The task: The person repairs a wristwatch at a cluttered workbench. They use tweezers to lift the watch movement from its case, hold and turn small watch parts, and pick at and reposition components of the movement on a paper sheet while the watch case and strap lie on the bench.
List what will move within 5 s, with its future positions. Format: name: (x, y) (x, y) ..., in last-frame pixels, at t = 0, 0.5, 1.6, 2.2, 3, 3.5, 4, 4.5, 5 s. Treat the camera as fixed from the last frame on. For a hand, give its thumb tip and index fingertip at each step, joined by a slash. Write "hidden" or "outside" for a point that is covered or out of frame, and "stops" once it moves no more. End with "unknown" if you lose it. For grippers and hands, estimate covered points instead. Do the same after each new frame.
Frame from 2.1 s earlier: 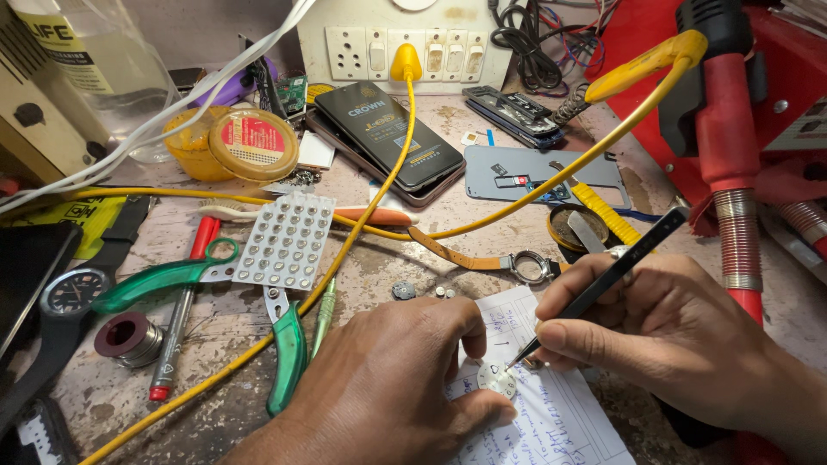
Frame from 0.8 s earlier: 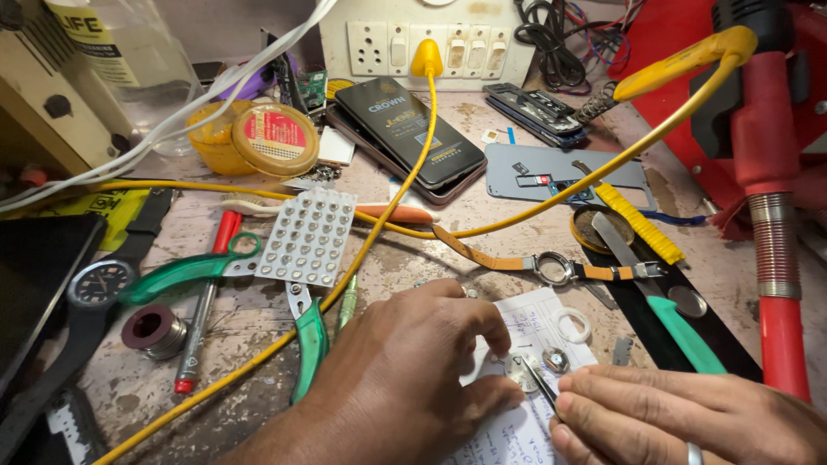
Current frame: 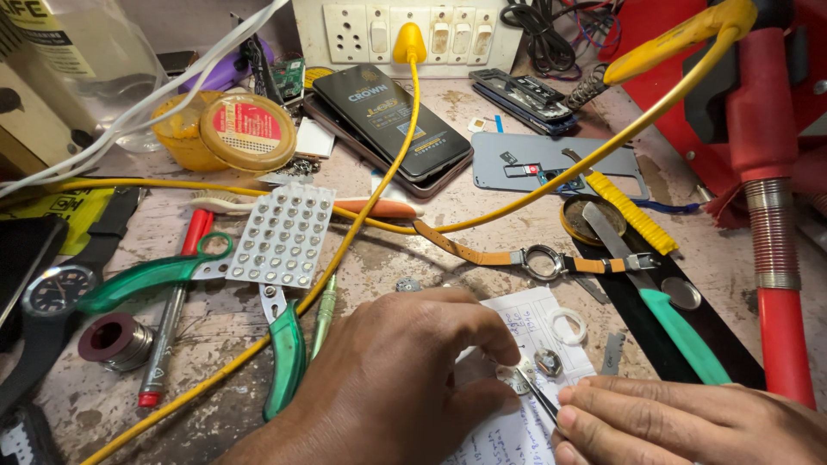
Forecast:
black metal tweezers: (548, 408) (548, 411) (608, 368) (736, 314) (679, 276) (566, 375) (555, 370) (523, 382) (526, 393)
watch movement with white dial: (516, 376) (519, 380) (515, 371) (515, 371) (515, 371) (506, 372) (495, 389) stops
left hand: (506, 406)/(497, 367) (501, 397)/(503, 380) (494, 394)/(498, 331) (513, 419)/(500, 341) (503, 415)/(498, 342) (497, 406)/(497, 352) (480, 426)/(479, 378) (473, 425)/(489, 370) (476, 414)/(484, 367)
right hand: (587, 453)/(565, 409) (598, 461)/(566, 414) (591, 390)/(601, 346) (681, 303)/(645, 296) (675, 304)/(667, 244) (612, 393)/(581, 363) (610, 393)/(580, 364) (580, 425)/(543, 387) (599, 435)/(568, 410)

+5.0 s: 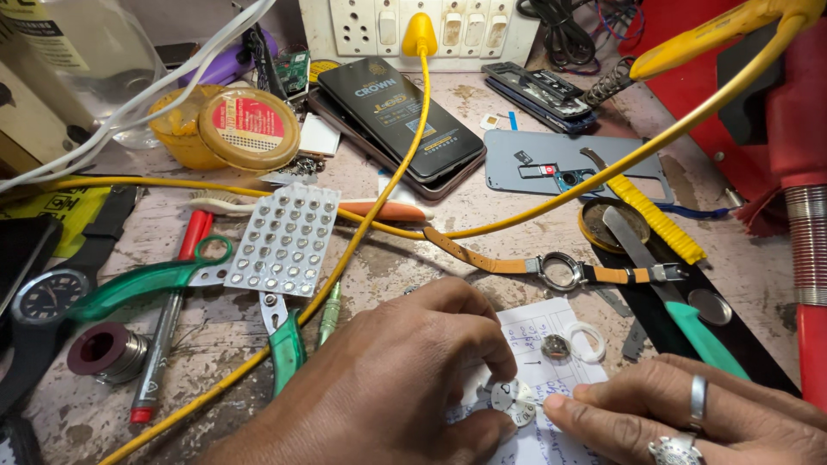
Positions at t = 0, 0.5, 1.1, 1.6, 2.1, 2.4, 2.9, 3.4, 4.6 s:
left hand: (493, 434)/(500, 383) (493, 433)/(499, 378) (491, 438)/(502, 380) (502, 441)/(497, 377) (501, 442)/(504, 374) (503, 440)/(505, 377) (491, 447)/(500, 383) (490, 442)/(499, 381) (476, 407)/(494, 375)
right hand: (616, 451)/(583, 423) (618, 464)/(560, 433) (609, 458)/(564, 417) (614, 452)/(578, 424) (616, 459)/(569, 426) (617, 459)/(571, 423) (604, 447)/(584, 420) (605, 449)/(583, 419) outside/(545, 424)

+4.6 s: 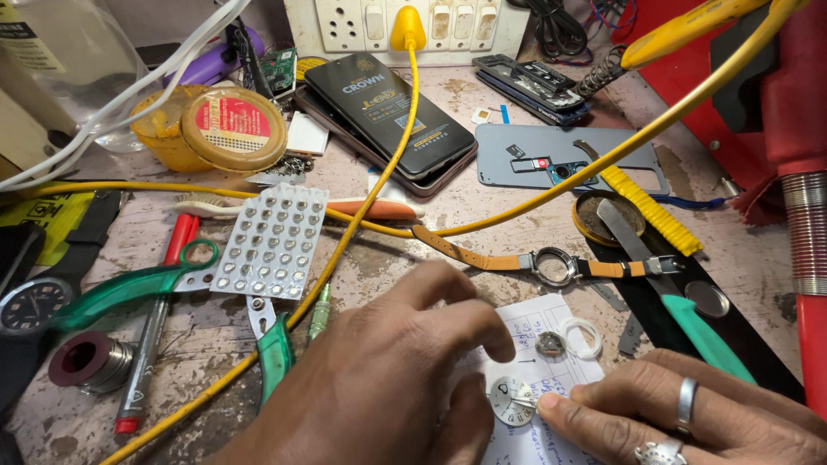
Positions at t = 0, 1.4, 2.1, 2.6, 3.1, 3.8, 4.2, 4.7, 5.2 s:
black metal tweezers: (531, 404) (552, 372) (530, 402) stops
left hand: (473, 401)/(491, 369) (533, 443)/(492, 368) (489, 447)/(489, 391) (491, 446)/(497, 389) (490, 442)/(497, 389) (488, 446)/(495, 393) (495, 448)/(497, 391) stops
right hand: (612, 462)/(542, 416) (619, 427)/(567, 373) (600, 461)/(542, 411) (600, 459)/(540, 409) (595, 456)/(536, 409) (587, 459)/(531, 407) (584, 464)/(536, 411) (599, 462)/(546, 404) (600, 458)/(546, 407)

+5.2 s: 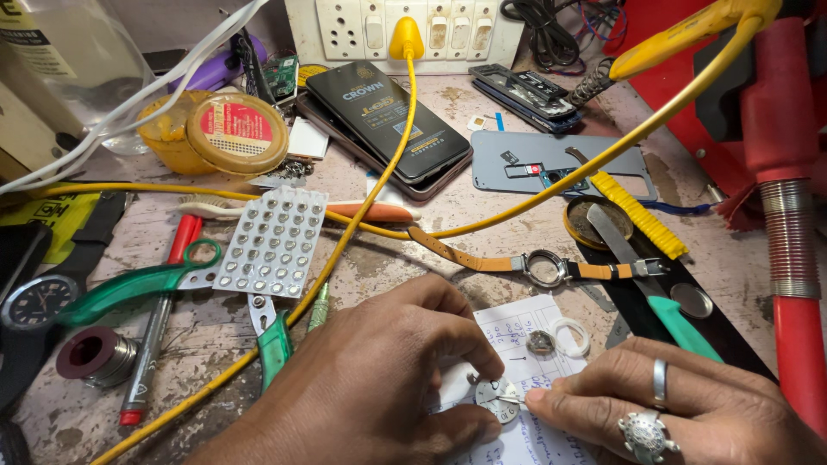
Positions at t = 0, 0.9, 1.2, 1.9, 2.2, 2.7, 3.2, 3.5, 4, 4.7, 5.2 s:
black metal tweezers: (519, 399) (518, 399) (518, 400) (537, 379) (584, 353) (611, 359) (726, 359) (696, 353) (675, 361) (666, 351) (664, 357)
watch movement with white dial: (498, 399) (497, 400) (498, 402) (500, 394) (502, 387) (498, 390) stops
left hand: (485, 437)/(485, 387) (483, 439)/(483, 390) (488, 440)/(484, 389) (497, 439)/(498, 368) (482, 420)/(499, 357) (468, 422)/(525, 356) (511, 427)/(469, 349) (496, 432)/(464, 350) (484, 425)/(460, 368) (487, 422)/(471, 369) (484, 423)/(472, 370)
right hand: (584, 449)/(534, 401) (581, 456)/(530, 397) (586, 456)/(537, 397) (594, 411)/(560, 374) (597, 378)/(596, 328) (655, 361)/(617, 337) (662, 365)/(639, 311) (640, 358)/(625, 327) (598, 377)/(583, 349) (596, 375)/(571, 355) (606, 377)/(568, 359)

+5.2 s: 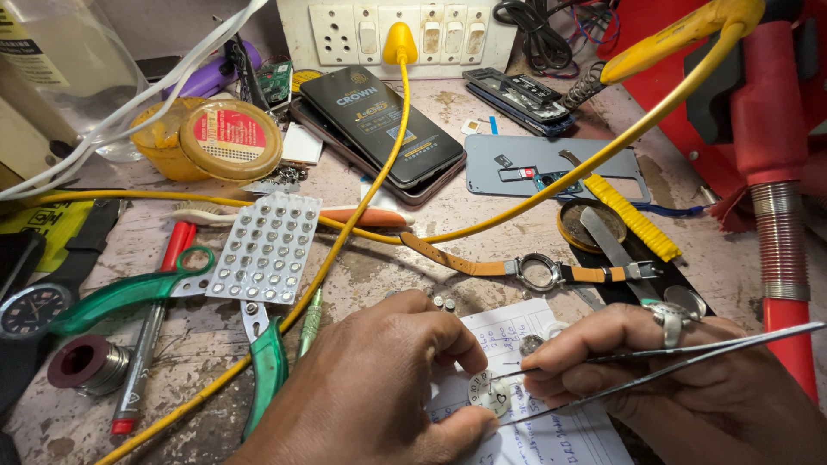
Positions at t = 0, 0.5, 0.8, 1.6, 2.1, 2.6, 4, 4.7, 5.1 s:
black metal tweezers: (659, 362) (660, 364) (660, 362) (665, 366) (667, 361) (695, 345) (625, 330) (567, 351) (561, 359)
left hand: (479, 429)/(467, 376) (481, 427)/(466, 377) (477, 429)/(466, 379) (479, 429)/(468, 378) (478, 430)/(469, 380) (480, 432)/(468, 378) (491, 449)/(466, 381) (480, 453)/(486, 376) (489, 459)/(473, 379)
right hand: (602, 382)/(563, 364) (598, 386)/(560, 367) (597, 382)/(564, 364) (596, 392)/(562, 371) (604, 390)/(571, 367) (629, 362)/(597, 329) (608, 358)/(581, 293) (605, 366)/(587, 334) (601, 366)/(580, 337)

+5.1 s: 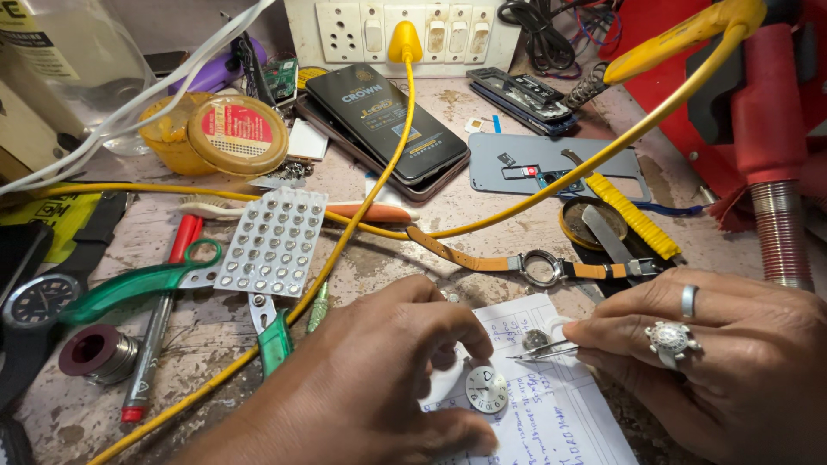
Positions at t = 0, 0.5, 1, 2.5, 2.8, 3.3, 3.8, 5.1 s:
black metal tweezers: (558, 350) (562, 347) (526, 380) (529, 381) (528, 381) (537, 373) (573, 343) (523, 383)
left hand: (489, 443)/(474, 368) (474, 438)/(473, 371) (476, 440)/(485, 374) (459, 416)/(497, 383) (460, 416)/(496, 382) (460, 417)/(496, 384) (451, 410)/(502, 367) (472, 430)/(491, 372)
right hand: (597, 357)/(577, 329) (591, 358)/(571, 327) (573, 399)/(549, 360) (580, 402)/(548, 367) (580, 399)/(548, 364) (579, 380)/(557, 347) (591, 351)/(575, 314) (622, 429)/(545, 390)

